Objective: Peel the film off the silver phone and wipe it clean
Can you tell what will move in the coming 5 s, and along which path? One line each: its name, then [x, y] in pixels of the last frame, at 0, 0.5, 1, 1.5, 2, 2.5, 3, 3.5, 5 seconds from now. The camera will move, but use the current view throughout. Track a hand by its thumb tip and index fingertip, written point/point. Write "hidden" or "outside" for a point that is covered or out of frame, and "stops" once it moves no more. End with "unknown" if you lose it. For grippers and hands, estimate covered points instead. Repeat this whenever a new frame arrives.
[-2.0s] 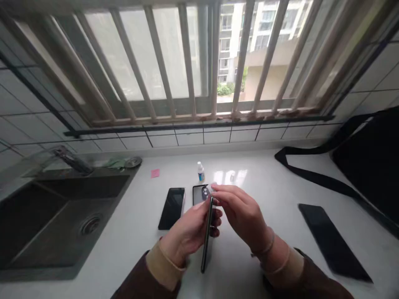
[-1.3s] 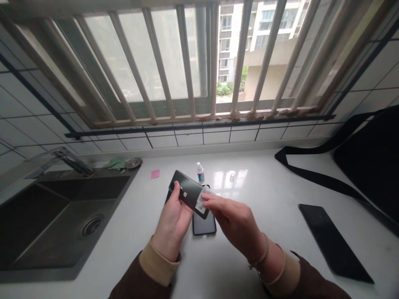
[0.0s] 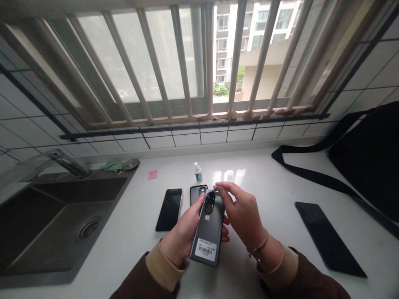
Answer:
silver phone with barcode label: [209, 227] [200, 213] [202, 217] [206, 224] [200, 216] [196, 210] [197, 211] [198, 211] [201, 216]
gray cleaning cloth: [218, 190] [223, 192] [230, 205] [231, 214] [225, 197] [227, 200] [225, 203] [215, 202] [225, 206]
left hand: [206, 194]/[225, 214] [193, 187]/[210, 192] [203, 193]/[216, 198] [212, 204]/[224, 208] [201, 194]/[216, 196] [186, 185]/[205, 192] [189, 185]/[207, 191] [210, 197]/[209, 186] [208, 199]/[210, 198]
right hand: [221, 189]/[215, 187] [229, 177]/[226, 177] [230, 188]/[226, 189] [223, 195]/[222, 201] [224, 184]/[220, 182] [223, 189]/[223, 180] [218, 191]/[219, 186] [212, 204]/[213, 185] [220, 189]/[217, 195]

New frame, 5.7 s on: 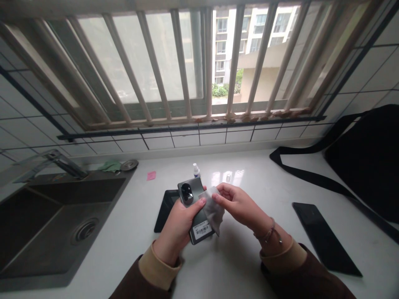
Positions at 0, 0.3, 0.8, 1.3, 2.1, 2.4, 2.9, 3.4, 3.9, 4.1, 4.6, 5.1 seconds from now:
silver phone with barcode label: [196, 212] [198, 212] [197, 212] [188, 206] [193, 208] [193, 208] [193, 208] [194, 210] [193, 211] [196, 213] [197, 214] [195, 211]
gray cleaning cloth: [214, 210] [214, 211] [214, 206] [205, 199] [209, 204] [210, 205] [211, 206] [216, 202] [220, 193] [222, 196] [220, 199] [222, 190]
left hand: [207, 198]/[206, 187] [208, 199]/[206, 189] [206, 196]/[205, 187] [195, 190]/[193, 182] [199, 193]/[199, 184] [199, 192]/[199, 183] [200, 193]/[199, 184] [200, 192]/[203, 190] [197, 194]/[202, 191] [197, 194]/[207, 191] [200, 197]/[210, 194] [197, 195]/[206, 189]
right hand: [212, 196]/[215, 199] [214, 192]/[216, 198] [214, 192]/[213, 195] [214, 205]/[217, 203] [214, 200]/[212, 202] [215, 199]/[217, 204] [217, 197]/[215, 205] [219, 191]/[219, 199] [222, 182]/[220, 188] [222, 183]/[220, 190] [220, 187]/[218, 193] [222, 185]/[218, 185]

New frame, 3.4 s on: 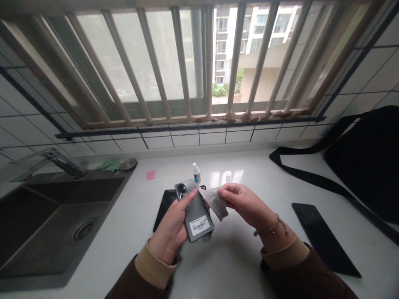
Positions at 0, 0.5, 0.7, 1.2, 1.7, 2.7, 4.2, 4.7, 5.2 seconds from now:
silver phone with barcode label: [194, 210] [192, 211] [195, 213] [197, 214] [194, 211] [192, 215] [190, 212] [184, 207] [186, 210]
gray cleaning cloth: [216, 202] [220, 193] [221, 196] [219, 199] [221, 190] [220, 199] [213, 194] [205, 186] [210, 191]
left hand: [199, 192]/[202, 190] [196, 194]/[202, 191] [196, 194]/[206, 191] [200, 197]/[209, 194] [197, 195]/[205, 189] [191, 192]/[205, 186] [191, 194]/[204, 189] [179, 183]/[195, 181] [181, 185]/[201, 185]
right hand: [219, 191]/[219, 199] [222, 182]/[220, 188] [222, 183]/[220, 190] [220, 187]/[218, 193] [222, 185]/[218, 185] [223, 195]/[220, 204] [228, 175]/[225, 181] [231, 174]/[224, 182] [231, 173]/[213, 178]

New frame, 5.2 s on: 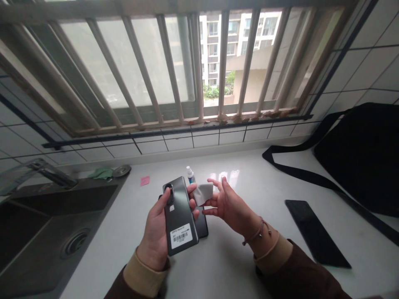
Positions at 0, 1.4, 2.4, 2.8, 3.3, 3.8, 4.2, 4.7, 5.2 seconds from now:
silver phone with barcode label: [180, 215] [185, 217] [186, 217] [189, 218] [195, 224] [169, 209] [190, 223] [171, 212] [203, 210]
gray cleaning cloth: [203, 194] [208, 195] [211, 197] [218, 187] [190, 206] [182, 230] [200, 197] [190, 224] [204, 207]
left hand: [173, 190]/[194, 189] [192, 201]/[197, 192] [189, 199]/[199, 193] [180, 190]/[200, 192] [186, 194]/[203, 195] [154, 193]/[171, 189] [183, 191]/[202, 198] [161, 187]/[176, 192] [189, 199]/[188, 192]
right hand: [223, 175]/[206, 181] [213, 190]/[210, 188] [215, 187]/[214, 188] [219, 180]/[214, 182] [197, 218]/[180, 210] [194, 234]/[177, 233] [209, 203]/[195, 194] [192, 224]/[183, 226] [203, 202]/[199, 206]

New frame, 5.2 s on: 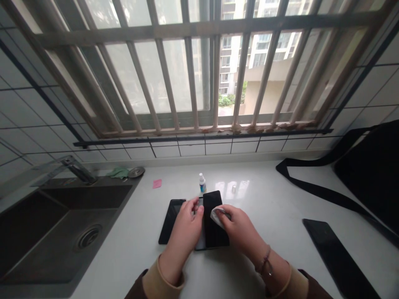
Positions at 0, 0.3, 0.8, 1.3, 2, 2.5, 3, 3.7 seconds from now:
silver phone with barcode label: [215, 219] [214, 220] [215, 221] [213, 222] [208, 223] stops
gray cleaning cloth: [216, 216] [215, 217] [216, 221] [216, 223] [213, 223] [234, 201] [221, 186] [215, 189]
left hand: [202, 206]/[201, 199] [199, 212]/[202, 207] [199, 215]/[203, 204] [199, 216]/[202, 208] [200, 217]/[202, 210] [202, 215]/[203, 212] [200, 213]/[201, 212] [199, 214]/[200, 209]
right hand: [217, 211]/[212, 214] [217, 213]/[211, 216] [219, 215]/[213, 215] [219, 217]/[213, 216] [217, 216]/[211, 217] [234, 197]/[234, 190] [223, 185]/[222, 176] [215, 204]/[214, 202]

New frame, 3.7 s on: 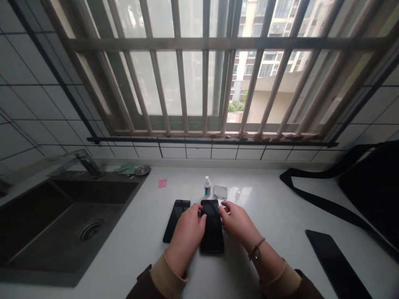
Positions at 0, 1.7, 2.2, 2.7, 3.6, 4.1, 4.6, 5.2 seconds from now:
silver phone with barcode label: [211, 226] [201, 207] [202, 203] [208, 221] [227, 234] [232, 239] stops
black phone case: [211, 227] [205, 209] [205, 205] [211, 223] [228, 235] [232, 240] stops
black phone with pale edges: [176, 219] [176, 219] [176, 219] [176, 219] [183, 213] [204, 214] [212, 219] [208, 214]
right hand: [219, 208]/[218, 205] [220, 199]/[217, 227] [221, 200]/[217, 208] [228, 195]/[217, 198] [226, 205]/[227, 208] [222, 201]/[222, 202] [220, 201]/[221, 215] [216, 206]/[215, 224]

